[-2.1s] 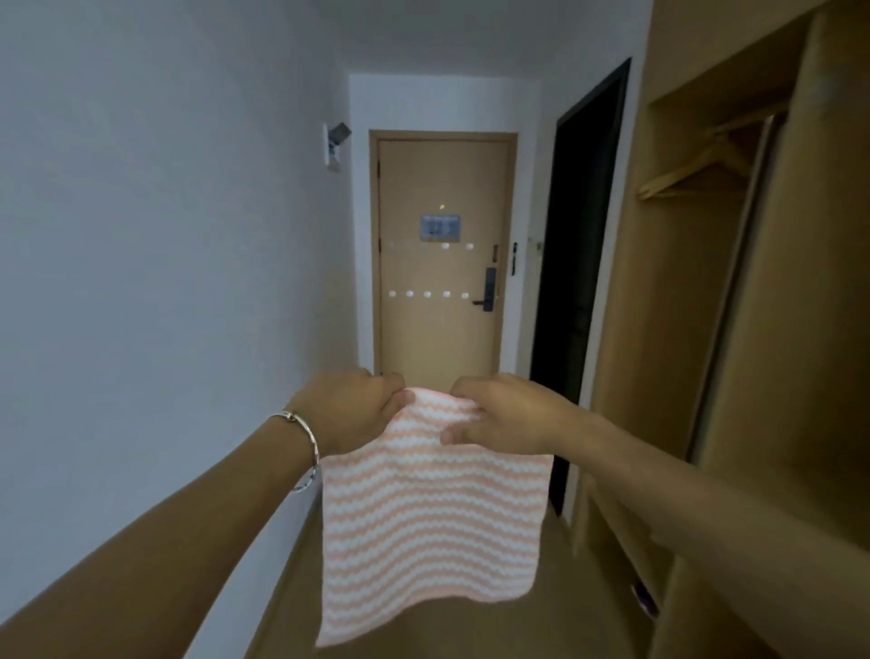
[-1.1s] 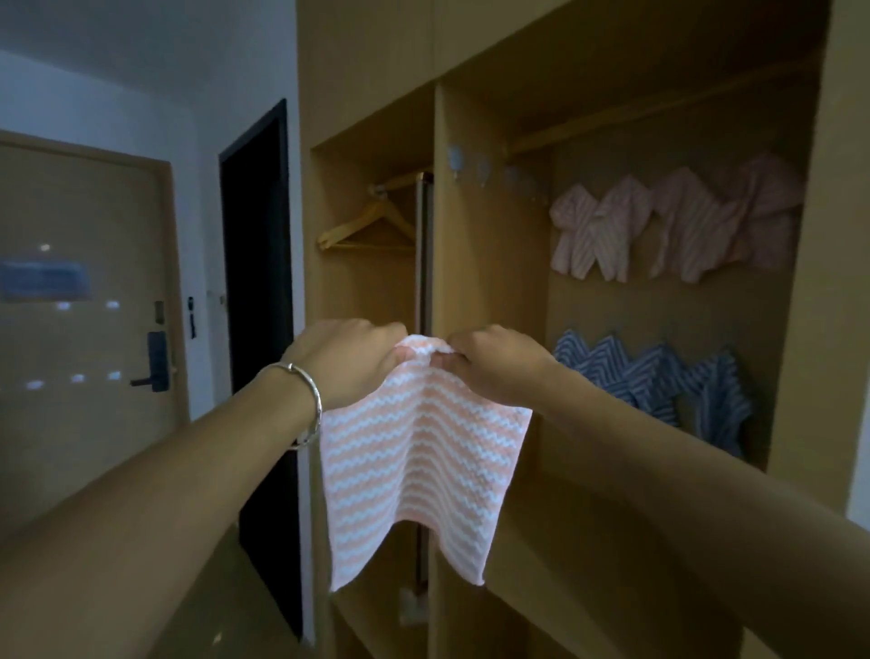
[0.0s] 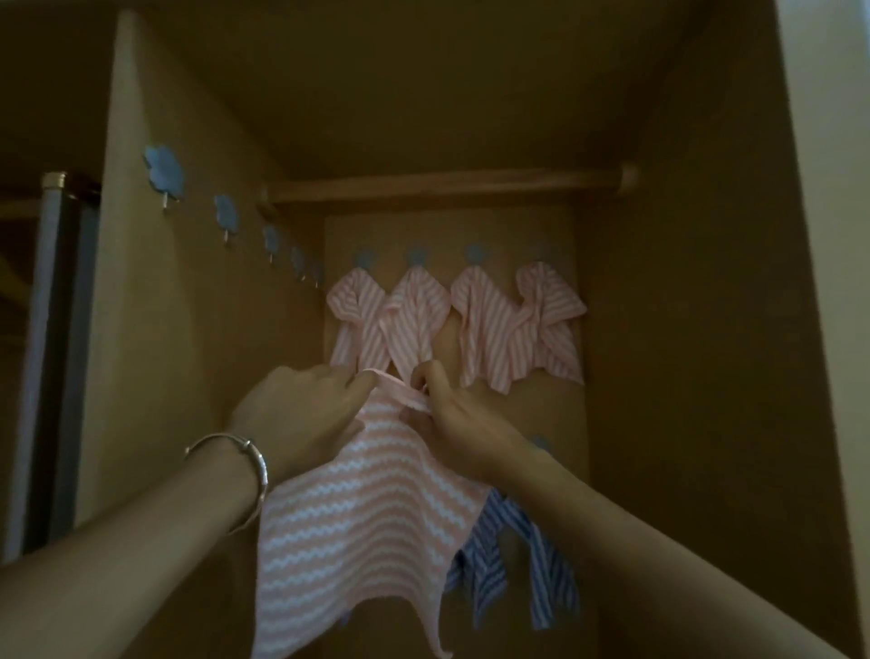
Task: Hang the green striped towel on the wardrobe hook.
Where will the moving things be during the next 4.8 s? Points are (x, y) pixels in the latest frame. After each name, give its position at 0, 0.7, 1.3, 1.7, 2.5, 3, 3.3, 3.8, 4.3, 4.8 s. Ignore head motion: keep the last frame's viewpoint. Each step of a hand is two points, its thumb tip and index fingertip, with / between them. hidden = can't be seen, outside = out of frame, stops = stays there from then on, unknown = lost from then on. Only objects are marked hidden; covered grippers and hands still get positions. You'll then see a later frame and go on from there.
pink and white striped towel: (367, 510) (348, 402) (332, 381) (337, 370) (334, 342) stops
pink and white striped towel: (357, 315) (357, 315) (357, 315) (357, 315) (389, 401) (424, 620) (424, 620) outside (383, 637) (395, 416)
left hand: (343, 448)/(354, 401) (349, 343)/(353, 310) (327, 308)/(316, 309) (334, 295)/(333, 276) (316, 375)/(315, 341) (375, 480)/(366, 481) outside/(386, 653) outside (383, 566)/(389, 567) (402, 355)/(394, 363)
right hand: (402, 407)/(414, 389) (364, 349)/(359, 322) (323, 308)/(328, 296) (327, 291)/(319, 282) (316, 361)/(318, 345) (362, 442)/(367, 454) (377, 587)/(382, 603) outside (398, 594)/(399, 591) (415, 352)/(413, 347)

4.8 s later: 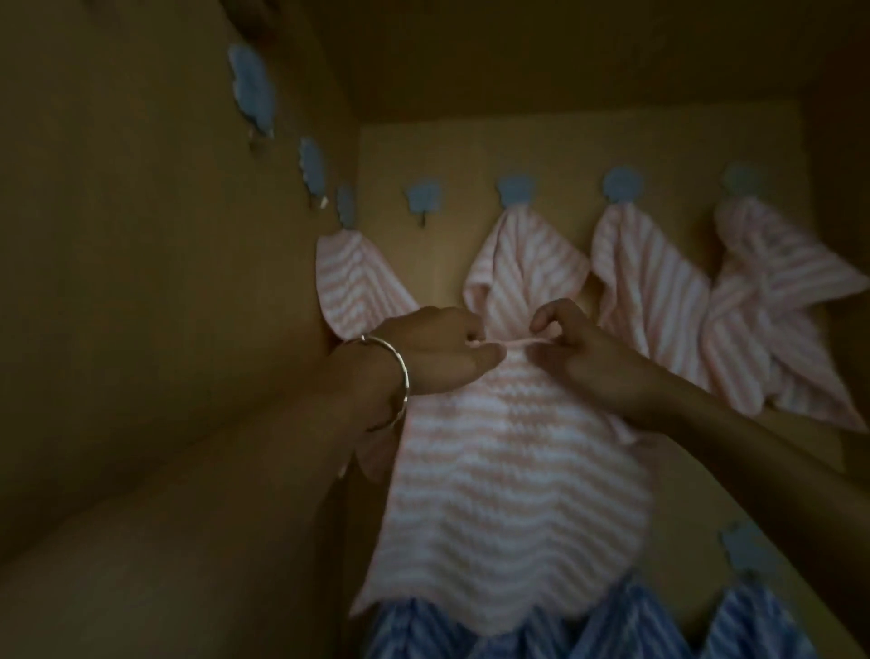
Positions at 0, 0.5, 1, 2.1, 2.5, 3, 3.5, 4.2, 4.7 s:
pink and white striped towel: (510, 482) (431, 294) (415, 325) (440, 307) (440, 307) hidden hidden hidden hidden
left hand: (504, 344)/(485, 360) (412, 200)/(422, 189) (418, 215)/(401, 200) (348, 617)/(326, 568) outside unknown
right hand: (528, 340)/(523, 331) (459, 187)/(440, 171) (427, 223)/(420, 211) (357, 588)/(347, 600) outside unknown

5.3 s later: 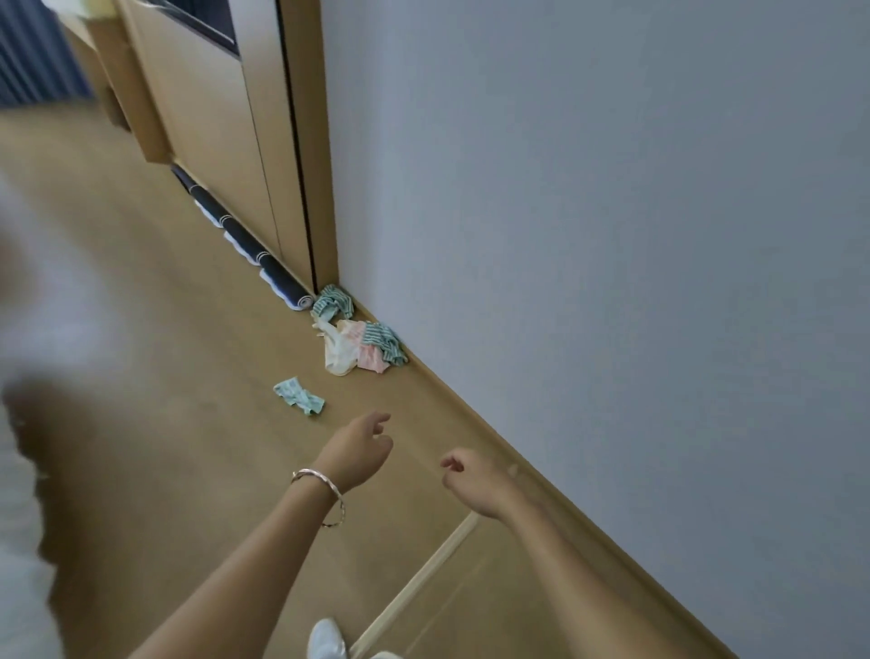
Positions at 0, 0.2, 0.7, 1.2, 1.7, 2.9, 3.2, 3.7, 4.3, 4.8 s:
pink and white striped towel: (363, 344) (363, 344) (363, 344) (363, 344) (363, 344) (363, 344) (355, 350) (352, 329) (324, 214) (348, 171)
left hand: (386, 435)/(389, 411) (327, 405)/(334, 390) (341, 332)/(347, 329) (343, 261)/(344, 263) (332, 224)/(332, 228) (344, 330)/(343, 331) (348, 339)/(348, 340) (339, 306)/(335, 302) (312, 186)/(311, 187) (342, 123)/(349, 127)
right hand: (448, 471)/(438, 459) (376, 422)/(370, 416) (374, 342)/(369, 341) (367, 254)/(361, 259) (350, 223)/(346, 231) (353, 326)/(352, 330) (349, 322)/(342, 320) (345, 303)/(348, 305) (339, 192)/(342, 197) (385, 144)/(391, 141)

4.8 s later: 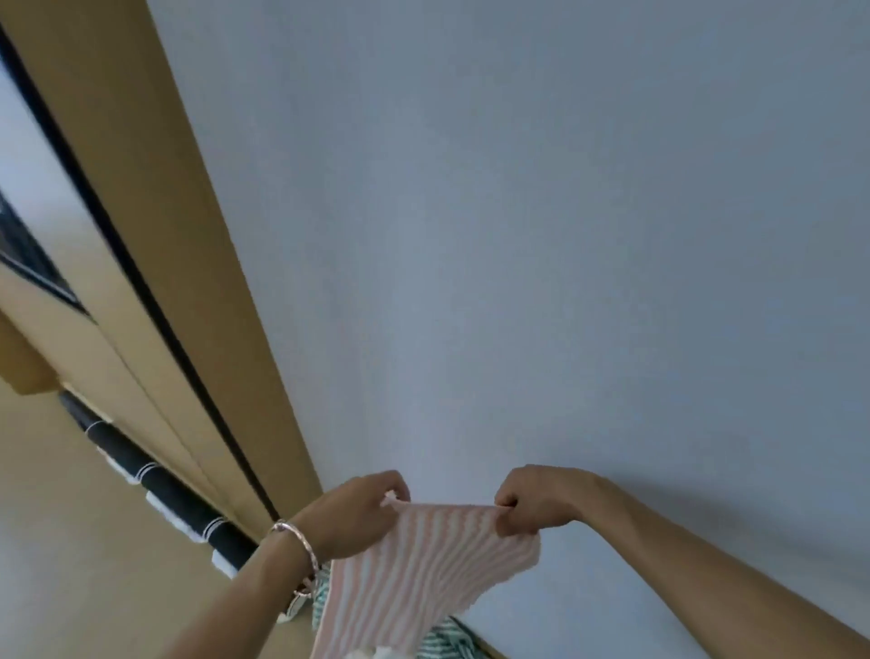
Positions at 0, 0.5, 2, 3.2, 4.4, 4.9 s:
pink and white striped towel: (415, 568) outside hidden hidden hidden hidden
left hand: (393, 501)/(412, 507) outside unknown
right hand: (502, 519)/(523, 524) outside unknown

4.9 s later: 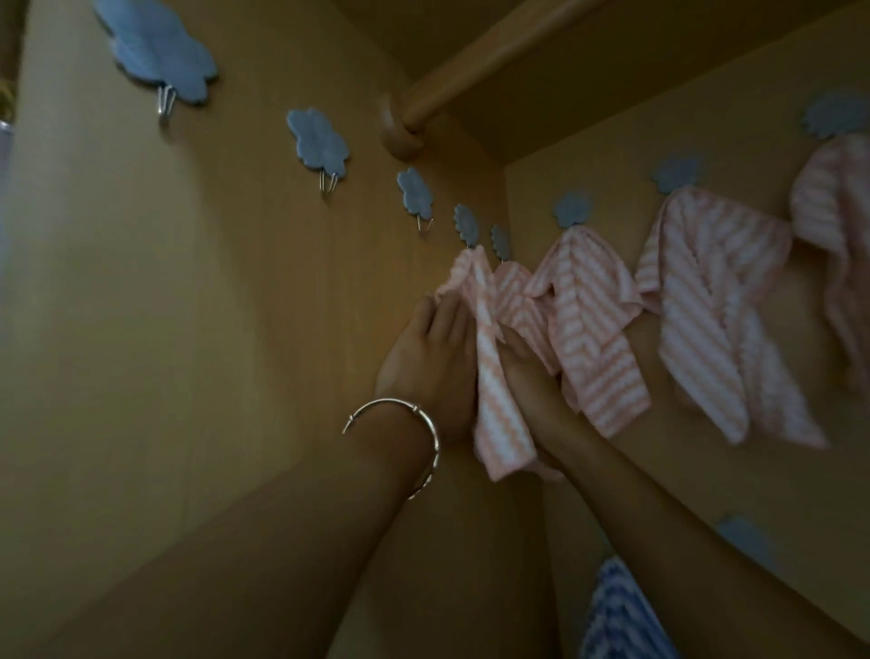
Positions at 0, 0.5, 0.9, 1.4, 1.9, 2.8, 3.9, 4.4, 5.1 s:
pink and white striped towel: (503, 369) (484, 329) (484, 329) hidden hidden hidden hidden hidden hidden

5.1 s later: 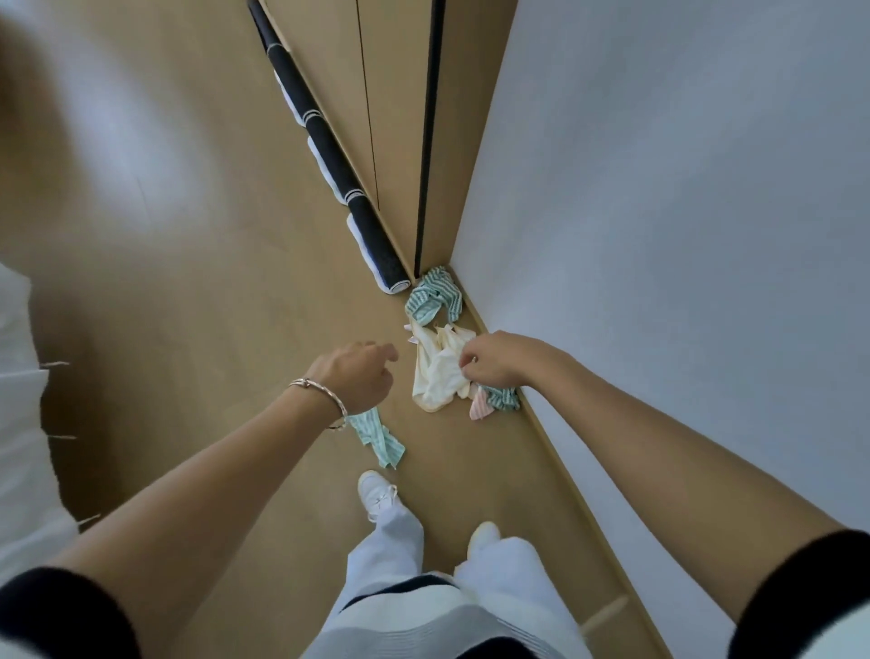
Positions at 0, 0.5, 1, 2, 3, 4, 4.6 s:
pink and white striped towel: (480, 404) (480, 404) (480, 404) (451, 404) (471, 177) (739, 48) outside
left hand: (382, 359)/(397, 350) (428, 382)/(434, 373) (436, 403)/(438, 401) (429, 416)/(431, 408) (554, 95)/(543, 57) outside unknown
right hand: (473, 364)/(468, 374) (471, 394)/(469, 404) (472, 411)/(468, 417) (447, 402)/(449, 409) (562, 70)/(548, 78) outside unknown

